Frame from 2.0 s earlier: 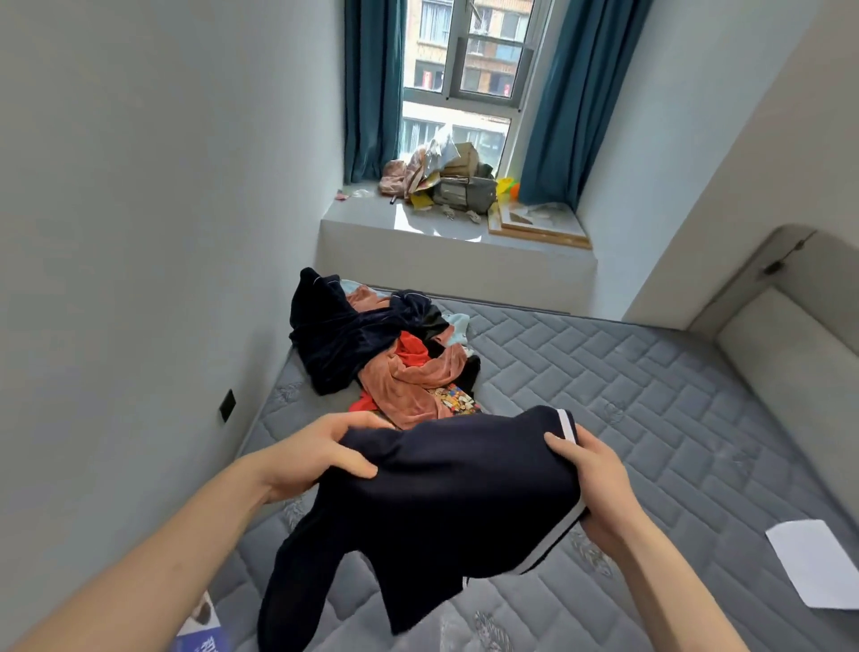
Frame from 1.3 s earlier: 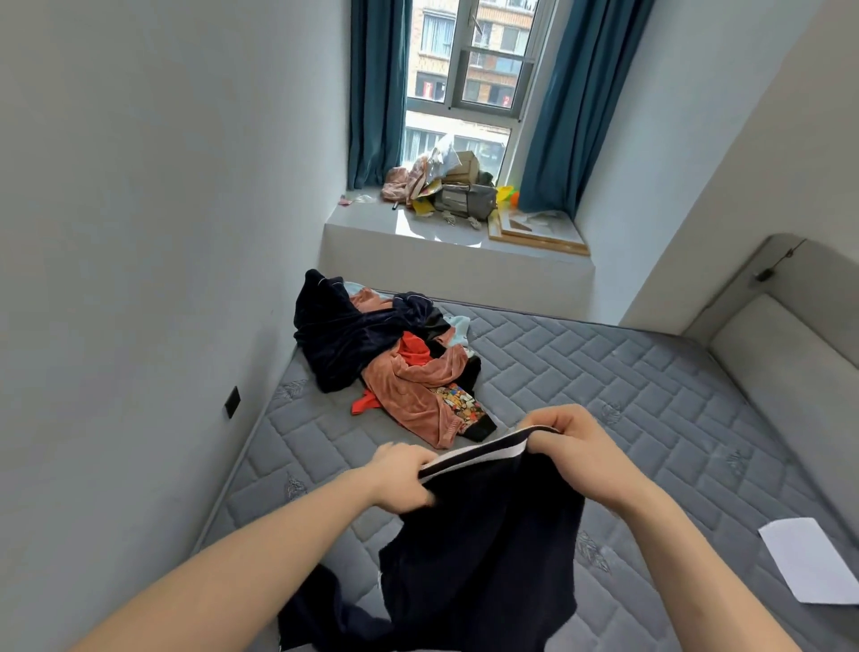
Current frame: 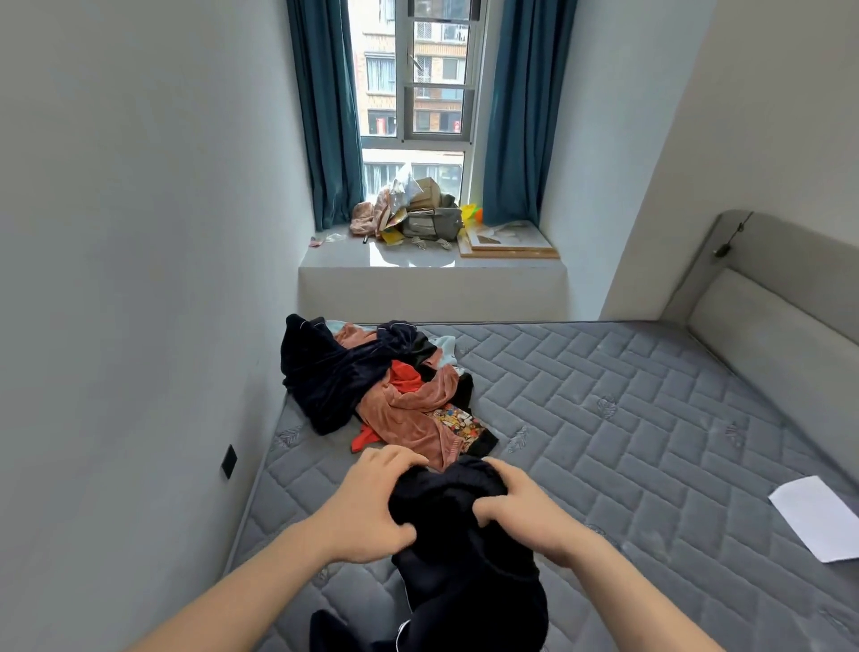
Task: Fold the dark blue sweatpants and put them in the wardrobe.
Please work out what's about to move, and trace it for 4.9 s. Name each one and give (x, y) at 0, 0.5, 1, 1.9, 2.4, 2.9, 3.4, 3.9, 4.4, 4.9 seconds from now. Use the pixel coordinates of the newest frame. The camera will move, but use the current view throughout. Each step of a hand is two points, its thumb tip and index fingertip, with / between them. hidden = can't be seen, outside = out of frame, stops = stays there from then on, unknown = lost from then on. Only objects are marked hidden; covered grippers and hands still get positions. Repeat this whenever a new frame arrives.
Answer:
dark blue sweatpants with white stripes: (463, 565) (441, 560) (444, 538) (447, 225) (464, 276) (455, 547) (452, 597) (454, 604) (483, 569) (480, 551)
left hand: (416, 524)/(436, 474) (447, 480)/(446, 465) (469, 423)/(447, 434) (397, 92)/(394, 96) (425, 228)/(417, 223) (423, 587)/(407, 585) outside outside outside/(513, 634) outside
right hand: (480, 519)/(456, 484) (477, 554)/(481, 511) (488, 530)/(476, 503) (579, 116)/(549, 102) (586, 253)/(557, 242) (545, 586)/(518, 580) outside outside outside outside/(547, 646)

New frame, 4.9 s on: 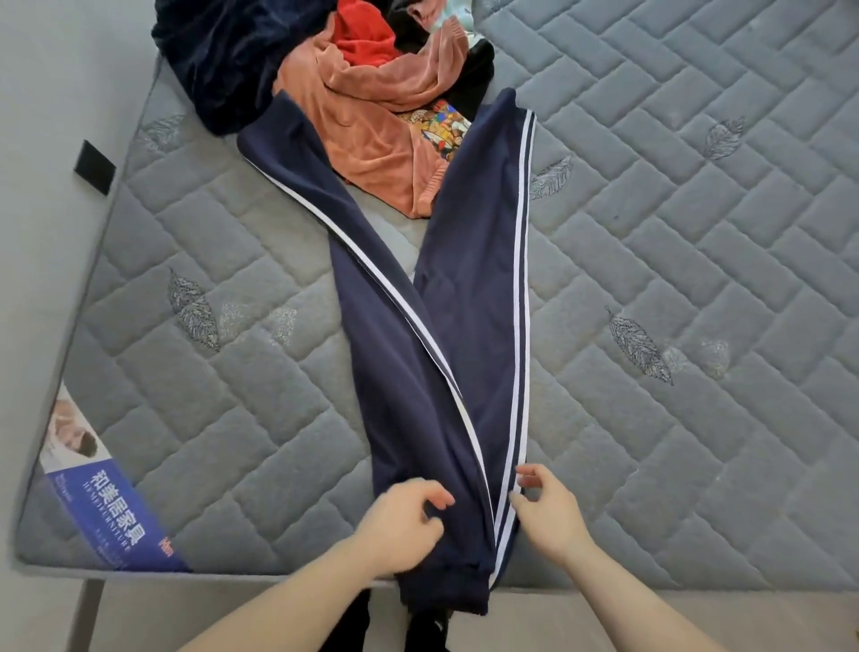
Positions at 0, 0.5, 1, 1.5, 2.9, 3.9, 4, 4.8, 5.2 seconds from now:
dark blue sweatpants with white stripes: (443, 343) (427, 306) (448, 315) (442, 301) (452, 269) (474, 271) (474, 271) (464, 267) (469, 279)
left hand: (434, 526)/(453, 507) (319, 375)/(305, 330) (323, 328)/(310, 299) (379, 296)/(302, 246) (377, 256)/(299, 242) stops
right hand: (515, 497)/(514, 474) (405, 335)/(430, 312) (500, 332)/(496, 333) (390, 258)/(385, 225) (485, 142)/(478, 146) (531, 137)/(547, 139) (525, 135)/(552, 141) (468, 154)/(469, 132) (531, 165)/(532, 166)

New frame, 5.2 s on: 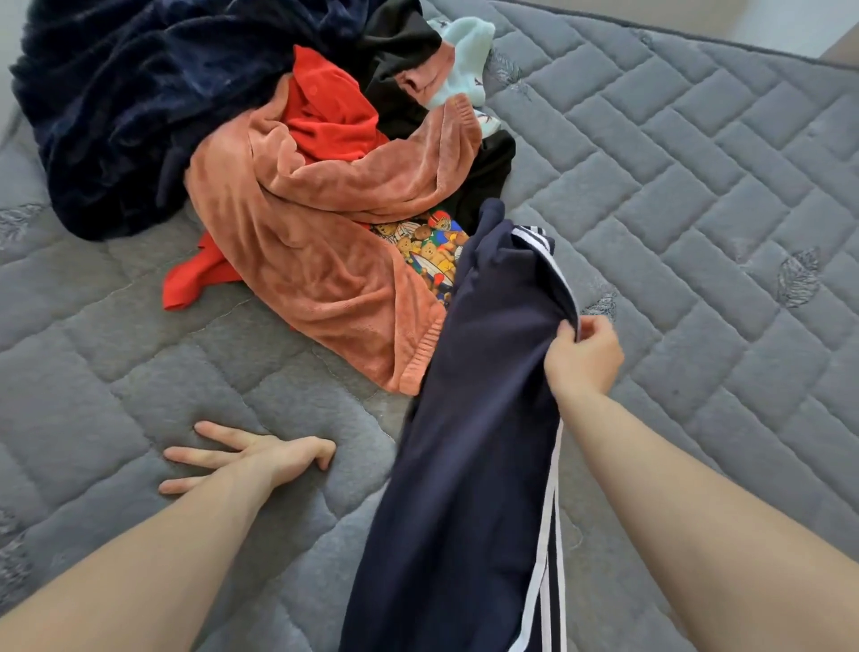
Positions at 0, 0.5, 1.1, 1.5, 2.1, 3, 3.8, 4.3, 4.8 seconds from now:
dark blue sweatpants with white stripes: (470, 477) (462, 530) (451, 640) outside outside outside outside outside outside
left hand: (327, 471)/(204, 429) (323, 475)/(196, 432) outside outside outside outside outside outside outside
right hand: (569, 325)/(571, 327) (428, 444)/(454, 390) outside outside outside outside outside outside outside

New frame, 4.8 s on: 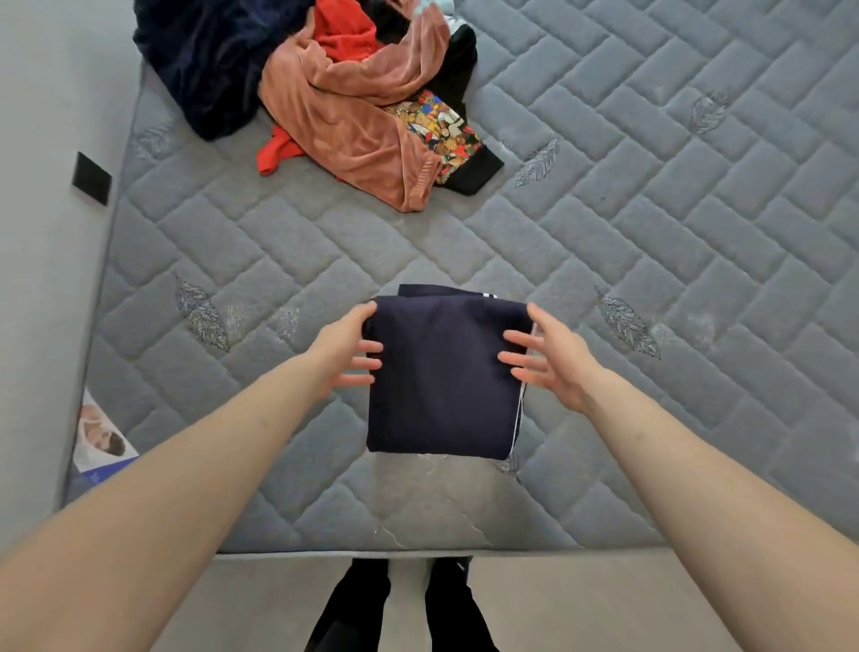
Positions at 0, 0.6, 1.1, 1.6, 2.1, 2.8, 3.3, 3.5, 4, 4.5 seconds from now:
dark blue sweatpants with white stripes: (444, 372) (445, 373) (478, 386) (468, 428) (460, 422) (464, 424) (459, 429) (466, 436) (453, 461) (454, 479)
left hand: (378, 307)/(380, 332) (416, 348)/(370, 308) (466, 345)/(453, 347) (464, 367)/(427, 372) (441, 363)/(422, 309) (440, 386)/(455, 372) (427, 475)/(436, 453) (458, 460)/(444, 425) (438, 461)/(408, 425) (413, 489)/(411, 462)
right hand: (526, 308)/(518, 319) (469, 409)/(486, 423) (538, 391)/(547, 402) (513, 387)/(517, 391) (509, 368)/(524, 369) (527, 390)/(524, 377) (497, 481)/(488, 447) (480, 480)/(484, 467) (476, 489)/(514, 449) (488, 542)/(514, 496)

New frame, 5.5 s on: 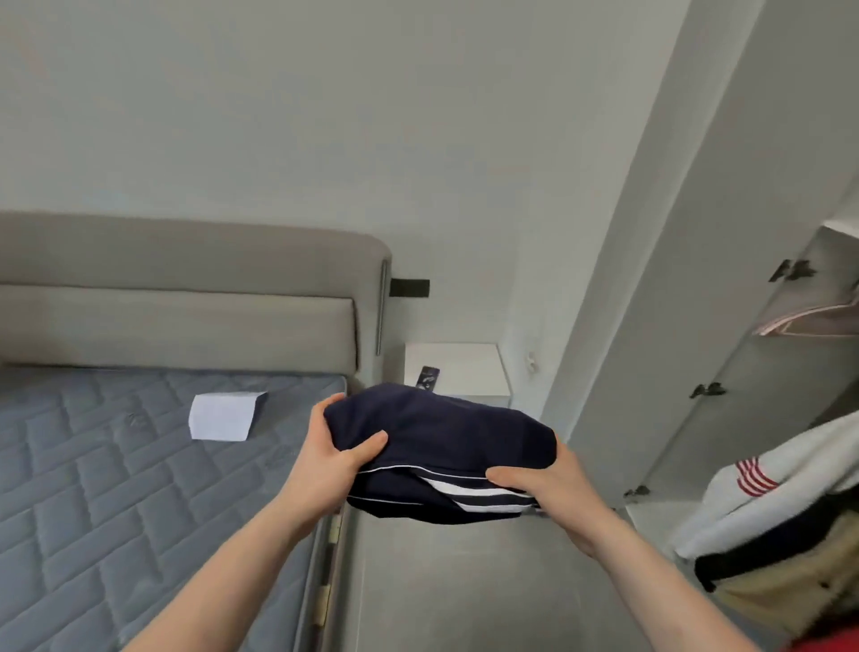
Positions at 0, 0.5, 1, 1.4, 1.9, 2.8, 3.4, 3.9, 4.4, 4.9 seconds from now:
dark blue sweatpants with white stripes: (438, 450) (592, 317) (750, 255) outside outside outside outside outside outside outside
left hand: (383, 439)/(348, 401) (547, 292)/(533, 286) (679, 232)/(694, 226) outside outside outside outside outside outside outside
right hand: (486, 482)/(499, 433) (634, 338)/(658, 312) (786, 270)/(824, 254) outside outside outside outside outside outside outside

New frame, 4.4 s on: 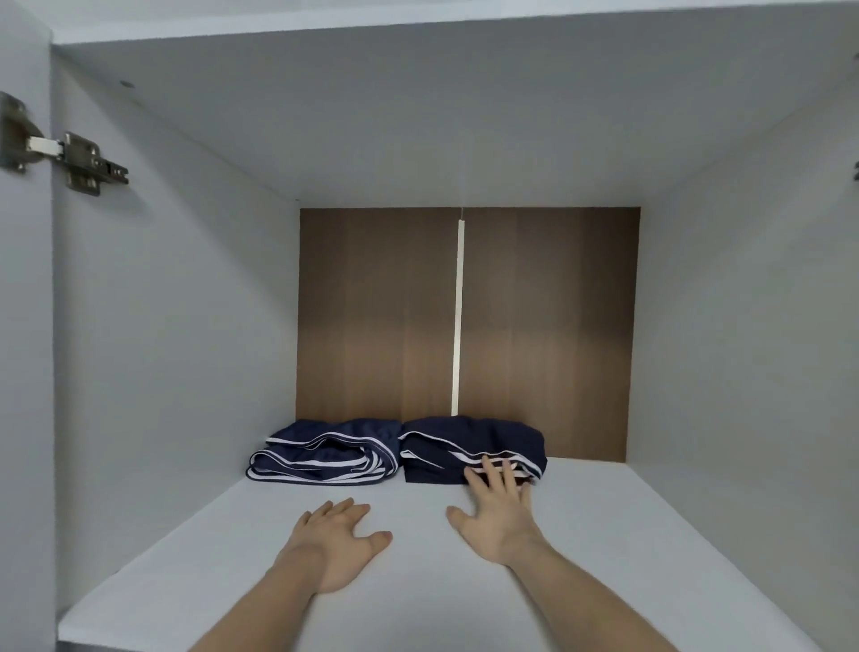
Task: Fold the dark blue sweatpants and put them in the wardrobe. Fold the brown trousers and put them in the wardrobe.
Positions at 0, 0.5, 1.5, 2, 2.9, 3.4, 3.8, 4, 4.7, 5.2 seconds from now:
left hand: (386, 528)/(365, 501) (379, 552)/(366, 518) unknown
right hand: (450, 504)/(467, 466) (452, 572)/(460, 537) outside unknown

